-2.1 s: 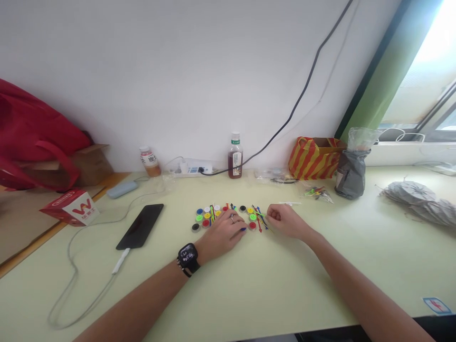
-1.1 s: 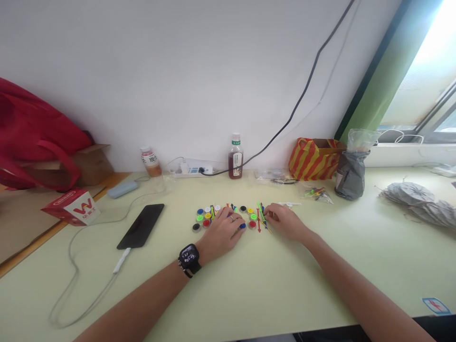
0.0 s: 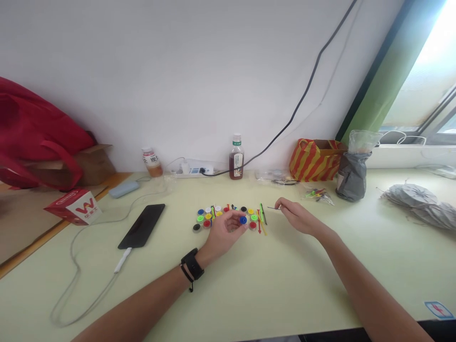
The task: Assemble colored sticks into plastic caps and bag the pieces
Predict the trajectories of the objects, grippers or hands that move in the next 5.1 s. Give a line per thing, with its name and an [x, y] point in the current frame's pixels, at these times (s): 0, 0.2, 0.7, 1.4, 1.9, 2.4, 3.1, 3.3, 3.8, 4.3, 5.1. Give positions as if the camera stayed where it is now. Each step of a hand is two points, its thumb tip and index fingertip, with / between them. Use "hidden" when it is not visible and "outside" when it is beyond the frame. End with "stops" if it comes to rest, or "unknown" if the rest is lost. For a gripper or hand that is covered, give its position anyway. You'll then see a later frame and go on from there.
blue plastic cap: [243, 220] [244, 221] [244, 220] [245, 223] [246, 224] [247, 227] [252, 224] [250, 221] [249, 219] stops
blue plastic stick: [272, 208] [264, 209] [252, 221] [242, 226] [242, 228] [242, 232] [255, 232] [252, 228] [251, 222] stops
left hand: [249, 226]/[247, 218] [248, 226]/[248, 218] [250, 227]/[248, 218] [250, 228]/[252, 221] [252, 229]/[253, 222] [252, 232]/[252, 229] [253, 230]/[252, 223] [251, 225]/[249, 219] stops
right hand: [282, 208]/[279, 213] [268, 212]/[271, 220] [259, 220]/[258, 223] [258, 219]/[258, 222] [258, 219]/[258, 222] [257, 220]/[258, 222] [260, 215]/[255, 208] [262, 216]/[254, 208] [261, 215]/[254, 215] [255, 224]/[249, 206] [258, 222]/[270, 189]

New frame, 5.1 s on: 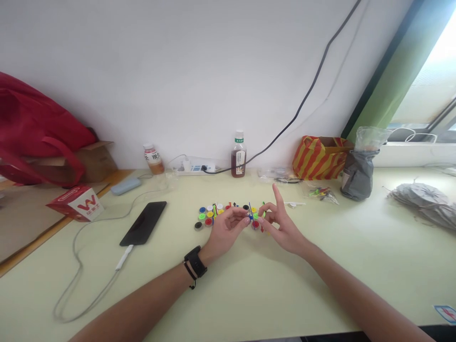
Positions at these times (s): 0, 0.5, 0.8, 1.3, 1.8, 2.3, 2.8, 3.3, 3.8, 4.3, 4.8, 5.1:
blue plastic cap: [251, 216] [250, 223] [250, 221] [255, 222] [288, 189] [287, 215] [288, 209] stops
blue plastic stick: [252, 219] [252, 224] [252, 223] [259, 229] [289, 197] [284, 210] [288, 208] stops
yellow plastic cap: [253, 209] [253, 209] [253, 209] [253, 209] [253, 209] [253, 209] [253, 209] [253, 209] [253, 209] [253, 209] [248, 228] [246, 225]
yellow plastic stick: hidden hidden hidden hidden [266, 222] [266, 222] [266, 222] [264, 216] [263, 216] [264, 217] [259, 225] [252, 227]
red plastic cap: [256, 224] [256, 224] [256, 224] [256, 224] [256, 224] [250, 218] [245, 211] stops
left hand: [251, 220]/[248, 216] [250, 221]/[249, 220] [251, 220]/[248, 219] [256, 229]/[253, 223] [256, 239]/[262, 224] [253, 239]/[259, 235] [252, 240]/[257, 230] [257, 249]/[264, 242] [257, 250]/[264, 242] [255, 244]/[261, 240] [251, 233]/[252, 230] [250, 230]/[249, 225]
right hand: [261, 220]/[273, 187] [262, 223]/[257, 223] [261, 217]/[264, 224] [256, 224]/[254, 218] [287, 192]/[288, 191] [291, 214]/[292, 219] [268, 223]/[274, 228] [270, 223]/[272, 226] [267, 219]/[268, 223] [267, 223]/[266, 224] [266, 225]/[265, 228] [262, 222]/[260, 220]

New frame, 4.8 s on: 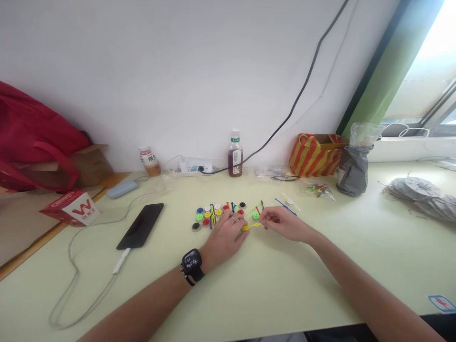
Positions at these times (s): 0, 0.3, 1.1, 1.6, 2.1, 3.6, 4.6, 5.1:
yellow plastic cap: [245, 227] [244, 224] [247, 225] [246, 224] [246, 228] [250, 220] stops
yellow plastic stick: [255, 224] [247, 226] [245, 227] [243, 226] [241, 231] [250, 231] [248, 222] [249, 228]
left hand: [249, 232]/[250, 229] [248, 230]/[247, 224] [252, 231]/[255, 223] [250, 229]/[254, 223] [251, 231]/[252, 229] [251, 225]/[249, 219] stops
right hand: [264, 223]/[263, 226] [260, 221]/[258, 219] [255, 225]/[255, 228] [255, 225]/[254, 228] [254, 226]/[253, 224] [253, 225]/[257, 226] [255, 223]/[253, 217] [258, 221]/[255, 200]

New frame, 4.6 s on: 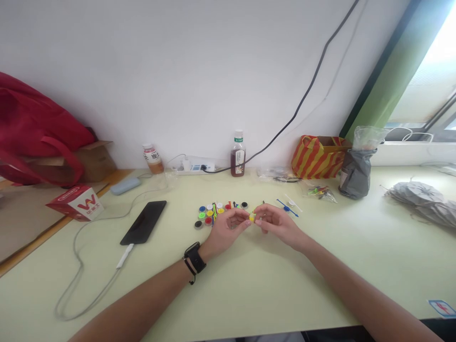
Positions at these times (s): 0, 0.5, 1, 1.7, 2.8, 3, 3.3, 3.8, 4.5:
yellow plastic cap: [252, 218] [250, 217] [252, 219] [284, 190] hidden hidden [281, 211] stops
yellow plastic stick: [253, 220] [253, 226] [255, 229] [288, 192] hidden hidden hidden hidden hidden
green plastic cap: hidden [257, 216] [257, 216] [257, 216] [255, 239] [254, 235] [252, 228] [249, 217] [250, 222]
green plastic stick: [258, 209] [258, 209] [258, 209] [258, 209] [261, 213] [267, 207] [267, 204] [253, 219] [252, 223]
left hand: [252, 224]/[250, 218] [251, 221]/[250, 216] [253, 226]/[251, 220] [253, 237]/[258, 221] [261, 246]/[259, 241] [258, 241]/[261, 242] [255, 235]/[260, 226] [252, 226]/[253, 212] [251, 227]/[256, 220]
right hand: [257, 222]/[255, 217] [260, 220]/[257, 199] [255, 222]/[255, 226] [287, 199]/[287, 201] [265, 212]/[262, 217] [270, 207]/[265, 210] [269, 205]/[265, 200] [259, 221]/[255, 213] [257, 222]/[257, 221]

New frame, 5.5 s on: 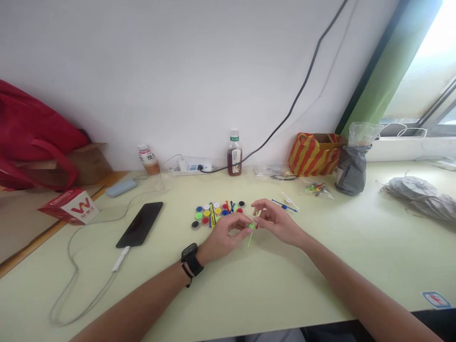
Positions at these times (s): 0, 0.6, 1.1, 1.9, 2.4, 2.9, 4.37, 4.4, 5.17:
green plastic cap: [252, 226] [246, 216] [249, 217] [261, 217] [267, 217] [277, 211] stops
green plastic stick: [251, 235] [249, 222] [251, 219] [265, 220] [272, 221] hidden [279, 212] stops
red plastic cap: [239, 210] [239, 210] [239, 210] [239, 210] [239, 210] [240, 211] [244, 225] stops
red plastic stick: [257, 219] [257, 219] [254, 225] [251, 231] [253, 233] [248, 217] [245, 225] stops
black plastic stick: [265, 208] [265, 208] [265, 208] [265, 208] [267, 211] [259, 205] [255, 216] stops
left hand: [252, 231]/[254, 225] [247, 218]/[244, 216] [252, 228]/[248, 216] [250, 238]/[254, 238] [249, 234]/[249, 240] [242, 222]/[250, 219] [245, 226]/[249, 226] [245, 226]/[249, 226] [248, 233]/[250, 227]
right hand: [255, 218]/[253, 208] [254, 221]/[269, 239] [251, 222]/[254, 227] [268, 221]/[272, 223] [274, 214]/[275, 218] [269, 213]/[269, 215] [257, 225]/[255, 230] [257, 224]/[255, 230] [256, 222]/[253, 224]

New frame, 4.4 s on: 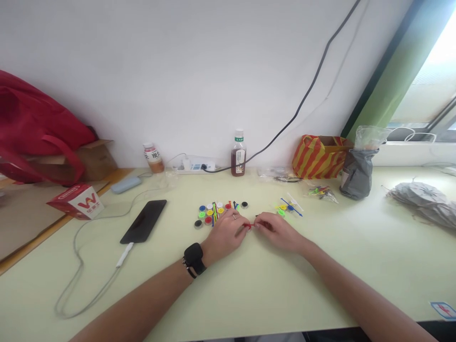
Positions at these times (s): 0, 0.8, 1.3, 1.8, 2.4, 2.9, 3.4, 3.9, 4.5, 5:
red plastic stick: [249, 226] [251, 226] hidden hidden [266, 203] [268, 200] [268, 200] hidden hidden hidden
black plastic cap: [244, 204] [244, 204] [244, 204] [244, 204] [244, 203] [239, 202] [241, 201] [260, 203] [259, 206] [266, 209]
black plastic stick: [257, 217] [257, 217] [257, 217] [257, 217] [257, 217] [261, 214] [259, 200] [256, 199] [257, 205] [258, 212]
left hand: [248, 227]/[252, 227] [251, 234]/[253, 227] [270, 304]/[269, 270] [258, 207]/[256, 203] [247, 206]/[246, 204] [240, 206]/[241, 201] [244, 205]/[243, 201] [267, 213]/[267, 205] [263, 212]/[262, 208] [267, 216]/[268, 210]

